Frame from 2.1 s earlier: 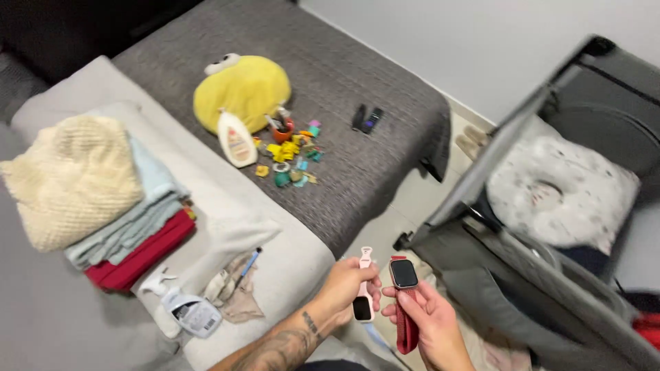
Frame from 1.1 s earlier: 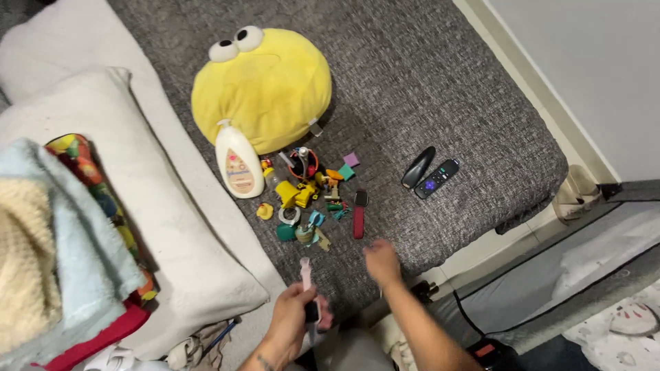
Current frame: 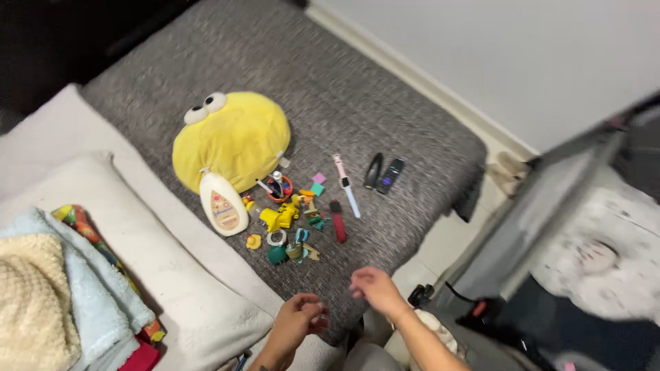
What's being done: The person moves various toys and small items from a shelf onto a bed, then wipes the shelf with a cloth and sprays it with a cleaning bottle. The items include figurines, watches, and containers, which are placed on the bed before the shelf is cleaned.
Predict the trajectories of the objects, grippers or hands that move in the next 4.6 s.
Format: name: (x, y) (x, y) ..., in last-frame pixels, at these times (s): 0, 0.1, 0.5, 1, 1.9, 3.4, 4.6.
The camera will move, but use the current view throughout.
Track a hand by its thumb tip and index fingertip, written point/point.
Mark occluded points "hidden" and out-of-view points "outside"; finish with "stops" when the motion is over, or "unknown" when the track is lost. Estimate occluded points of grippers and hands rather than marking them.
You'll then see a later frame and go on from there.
left hand: (321, 305)/(320, 301) (331, 317)/(329, 312) outside outside outside unknown
right hand: (353, 280)/(351, 278) (359, 299)/(358, 293) outside outside outside outside outside

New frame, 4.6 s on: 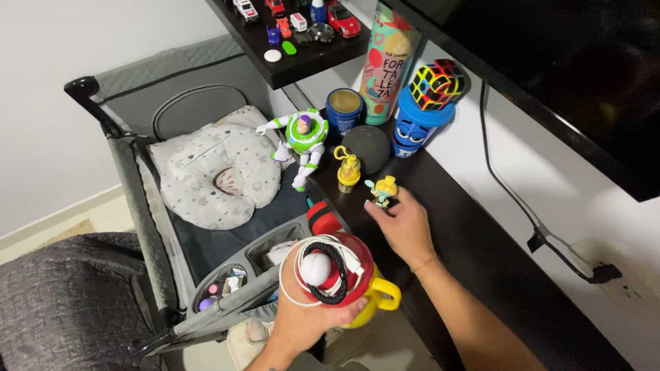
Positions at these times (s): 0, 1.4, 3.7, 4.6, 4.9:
yellow mug with red lid and coiled cables: (335, 278) outside outside stops
small teal figurine with yellow hat: (383, 193) outside outside stops
left hand: (361, 298)/(334, 246) outside outside outside outside
right hand: (368, 206)/(380, 196) outside outside outside outside

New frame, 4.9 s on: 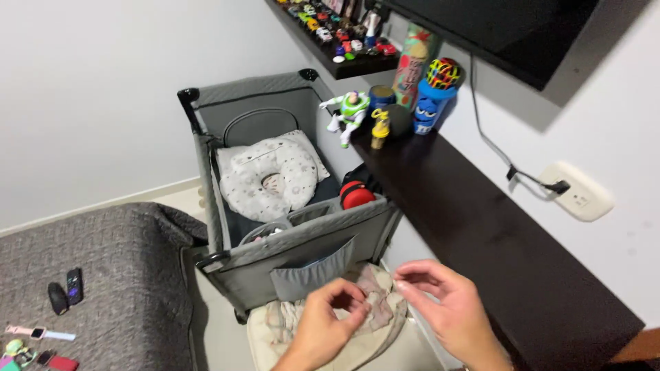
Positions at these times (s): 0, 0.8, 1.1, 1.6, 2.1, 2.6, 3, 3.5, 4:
small yellow keychain capsule: (379, 129) (379, 129) (379, 129) (367, 145) (333, 170) (314, 173) (318, 189) (311, 297) outside
Buzz Lightyear action figure: (350, 111) (350, 111) (350, 111) (350, 111) (359, 118) (358, 119) (373, 148) (349, 245) (185, 322)
left hand: (367, 305)/(361, 303) (383, 224)/(378, 223) (369, 194)/(362, 195) (361, 176)/(349, 154) (347, 175)/(341, 172) (329, 175)/(318, 173) (344, 185)/(331, 180) (353, 297)/(333, 285) (218, 368)/(198, 360)
right hand: (395, 290)/(394, 277) (405, 190)/(407, 181) (386, 143)/(399, 126) (361, 153)/(373, 138) (362, 115)/(371, 105) (356, 112)/(372, 110) (378, 142)/(382, 139) (348, 232)/(347, 227) (187, 306)/(187, 300)

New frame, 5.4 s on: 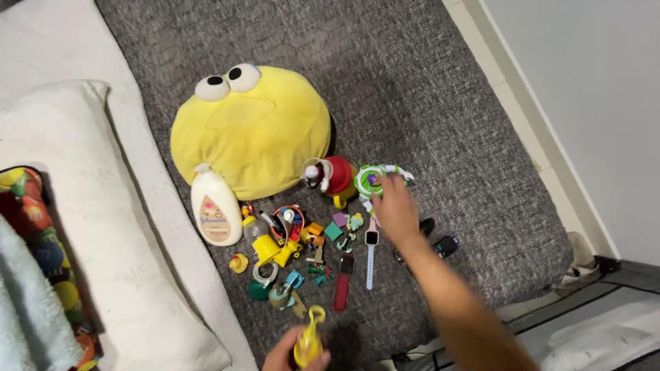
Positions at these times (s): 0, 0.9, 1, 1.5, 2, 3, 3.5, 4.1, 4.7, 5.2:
small yellow keychain capsule: (308, 342) (391, 232) stops
left hand: (328, 350)/(321, 338) outside/(316, 353) outside/(321, 360) outside outside outside outside outside outside outside
right hand: (374, 196)/(378, 175) (376, 293)/(389, 279) (376, 332)/(386, 318) outside outside outside outside unknown

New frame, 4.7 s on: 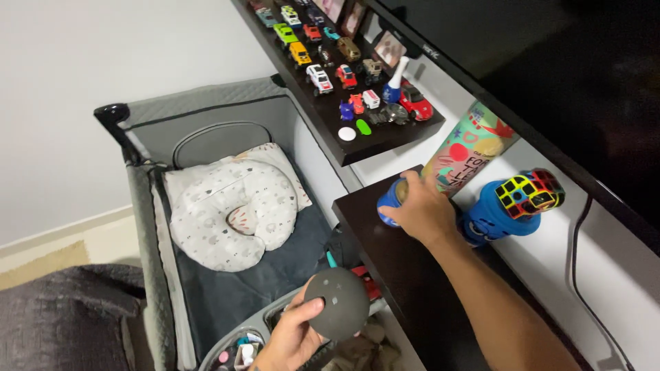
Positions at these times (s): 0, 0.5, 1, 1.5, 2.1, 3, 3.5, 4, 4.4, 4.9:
dark gray spherical speaker: (336, 303) (354, 331) outside outside outside outside outside outside stops
blue tin with gold top: (397, 201) (398, 312) outside outside outside outside stops
left hand: (322, 299)/(337, 275) (354, 319)/(352, 296) outside outside outside outside outside unknown
right hand: (381, 211)/(404, 180) (388, 340)/(396, 268) outside outside outside outside outside outside outside outside

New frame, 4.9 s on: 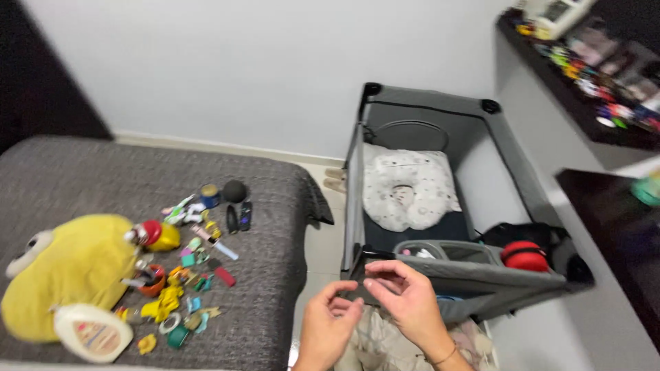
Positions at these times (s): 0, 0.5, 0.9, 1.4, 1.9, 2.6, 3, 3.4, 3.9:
blue M&M's cup: outside outside outside outside outside outside outside outside (325, 352)
multicolored puzzle cube: outside outside outside outside outside outside outside (601, 353) (342, 317)
left hand: (362, 301)/(359, 286) (543, 366)/(540, 353) (601, 340)/(601, 325) outside outside outside outside outside/(549, 324) (358, 370)/(305, 320)
right hand: (367, 286)/(369, 271) (628, 351)/(629, 344) outside outside outside outside outside outside/(575, 301) outside/(339, 288)

